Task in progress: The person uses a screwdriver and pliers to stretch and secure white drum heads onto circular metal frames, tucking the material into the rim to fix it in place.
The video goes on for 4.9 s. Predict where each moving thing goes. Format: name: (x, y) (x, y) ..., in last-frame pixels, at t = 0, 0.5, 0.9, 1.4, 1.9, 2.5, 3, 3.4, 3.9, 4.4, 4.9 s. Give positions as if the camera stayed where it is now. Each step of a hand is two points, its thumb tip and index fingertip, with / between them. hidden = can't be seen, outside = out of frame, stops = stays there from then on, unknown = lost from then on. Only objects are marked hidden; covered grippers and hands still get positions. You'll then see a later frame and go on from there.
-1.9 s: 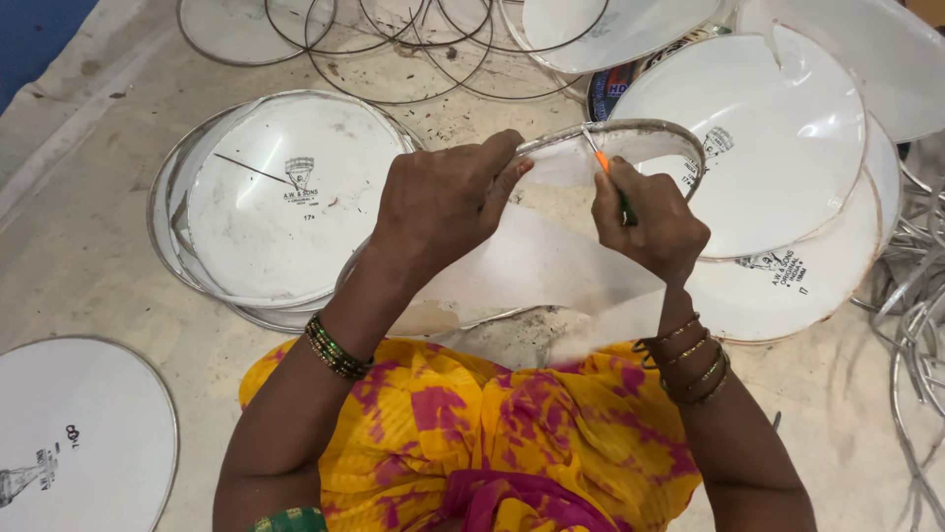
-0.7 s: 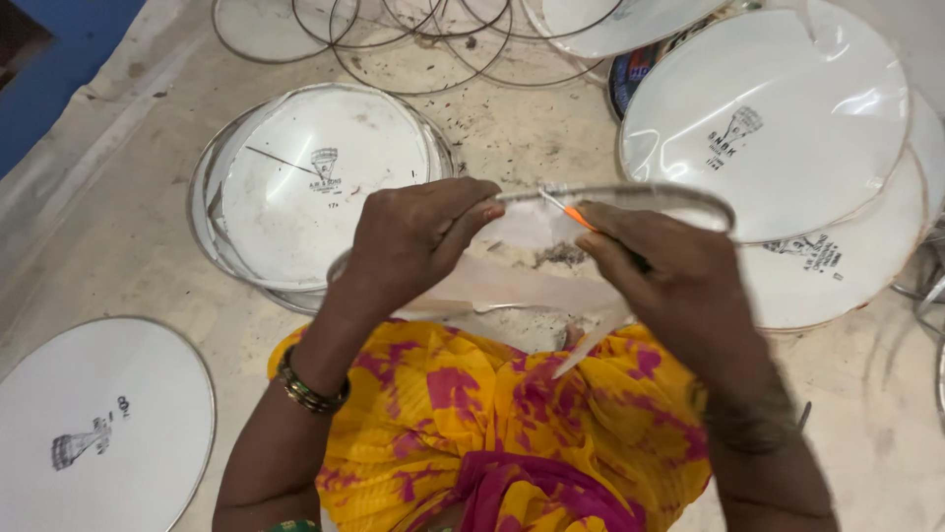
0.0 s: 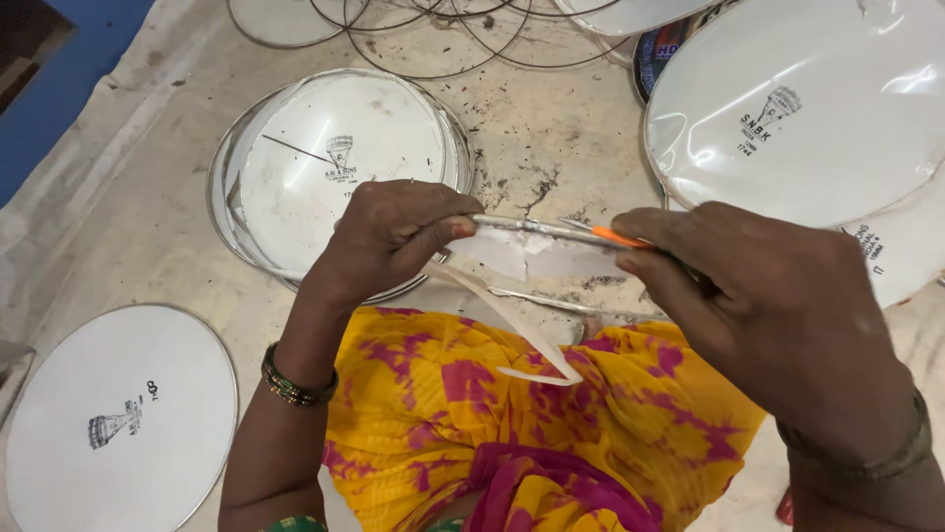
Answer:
metal drum hoop with torn white film: (543, 260) (533, 255) (531, 252) (524, 225) (533, 212) (522, 212) (536, 230) (539, 241) (543, 262) (540, 272) (548, 264)
small green and orange screwdriver: (628, 242) (589, 231) (574, 227) (556, 183) (553, 174) (559, 167) (597, 178) (624, 186) (605, 208) (595, 232) (622, 165)
left hand: (471, 223)/(476, 212) (467, 218)/(473, 209) (469, 220)/(473, 211) (474, 177)/(473, 166) (469, 144)/(468, 138) (480, 148)/(476, 148) (523, 180)/(504, 182) (514, 201)/(496, 203) (502, 223)/(487, 215) (496, 233)/(480, 221) (501, 222)/(485, 214)
right hand: (628, 269)/(623, 230) (593, 256)/(581, 220) (595, 253)/(582, 223) (562, 196)/(561, 183) (542, 172)/(548, 163) (548, 179)/(554, 151) (603, 190)/(599, 177) (614, 198)/(604, 179) (604, 222)/(589, 213) (599, 229)/(582, 240) (626, 164)/(612, 184)

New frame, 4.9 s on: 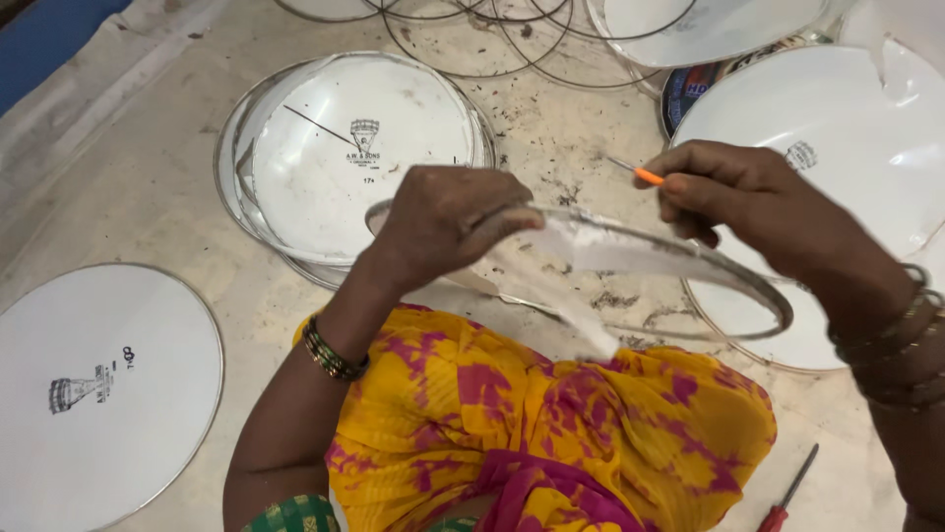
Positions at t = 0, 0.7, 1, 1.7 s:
metal drum hoop with torn white film: (579, 269) (568, 216) (608, 207) (570, 168)
small green and orange screwdriver: (661, 183) (691, 153) (722, 91) (853, 128)
left hand: (539, 221)/(521, 212) (663, 249)/(586, 124) (714, 179)/(626, 14) (579, 84)/(606, 18)
right hand: (668, 183)/(648, 201) (702, 119)/(676, 139) (731, 77)/(698, 93) (834, 155)/(841, 101)

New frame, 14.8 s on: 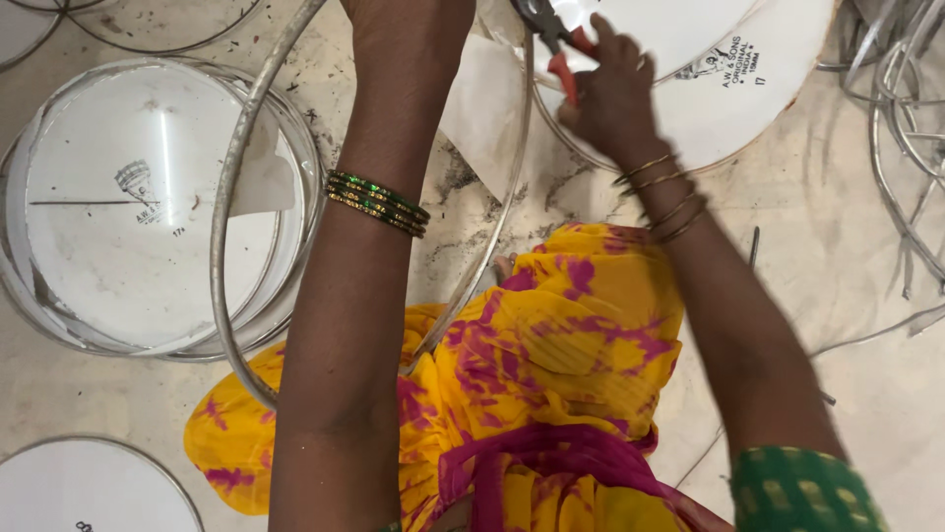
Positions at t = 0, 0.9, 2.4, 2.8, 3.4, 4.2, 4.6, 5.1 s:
metal drum hoop with torn white film: hidden hidden (327, 204) hidden hidden (282, 237) (280, 232) (288, 165)
red-handled pliers: (558, 41) (625, 42) (614, 79) (564, 35) (610, 65) (643, 119) (601, 92) (620, 39)
right hand: (564, 91)/(572, 84) (637, 89)/(647, 77) (648, 143)/(650, 45) (538, 115)/(590, 4) (649, 155)/(636, 28) (726, 208)/(681, 57) (698, 190)/(648, 39) (697, 160)/outside

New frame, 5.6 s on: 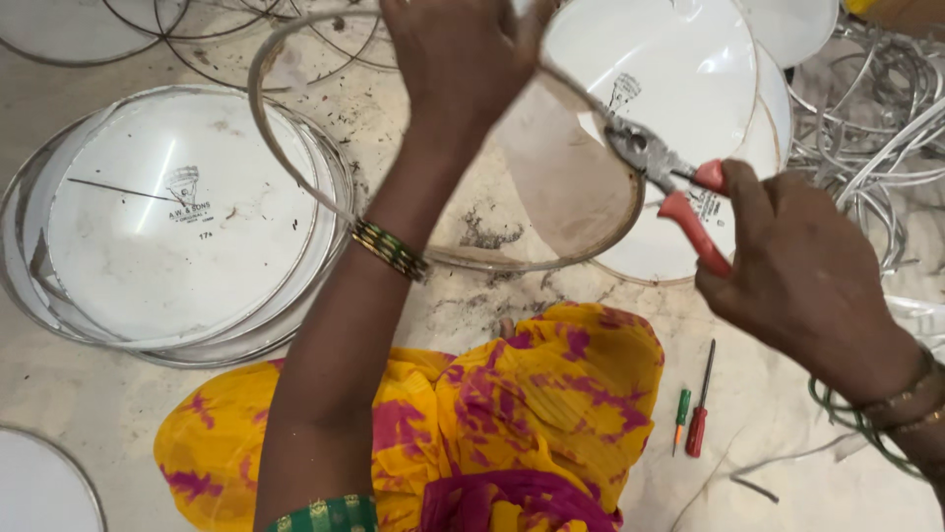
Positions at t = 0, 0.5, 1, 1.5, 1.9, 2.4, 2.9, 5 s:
metal drum hoop with torn white film: (447, 140) (417, 142) (403, 144) (389, 140) (390, 146) (377, 154) (397, 164) (411, 214)
red-handled pliers: (679, 185) (640, 192) (644, 206) (593, 168) (554, 190) (553, 194) (573, 215) (446, 335)
left hand: (553, 2)/(502, 43) outside/(422, 39) outside/(387, 37) outside/(345, 19) outside/(333, 7) outside/(302, 16) outside (388, 104)/(415, 102)
right hand: (687, 241)/(718, 173) (672, 285)/(684, 178) (679, 302)/(665, 173) (617, 259)/(625, 139) (575, 277)/(594, 156) (549, 262)/(536, 196) (556, 244)/(548, 201) (476, 351)/(464, 364)

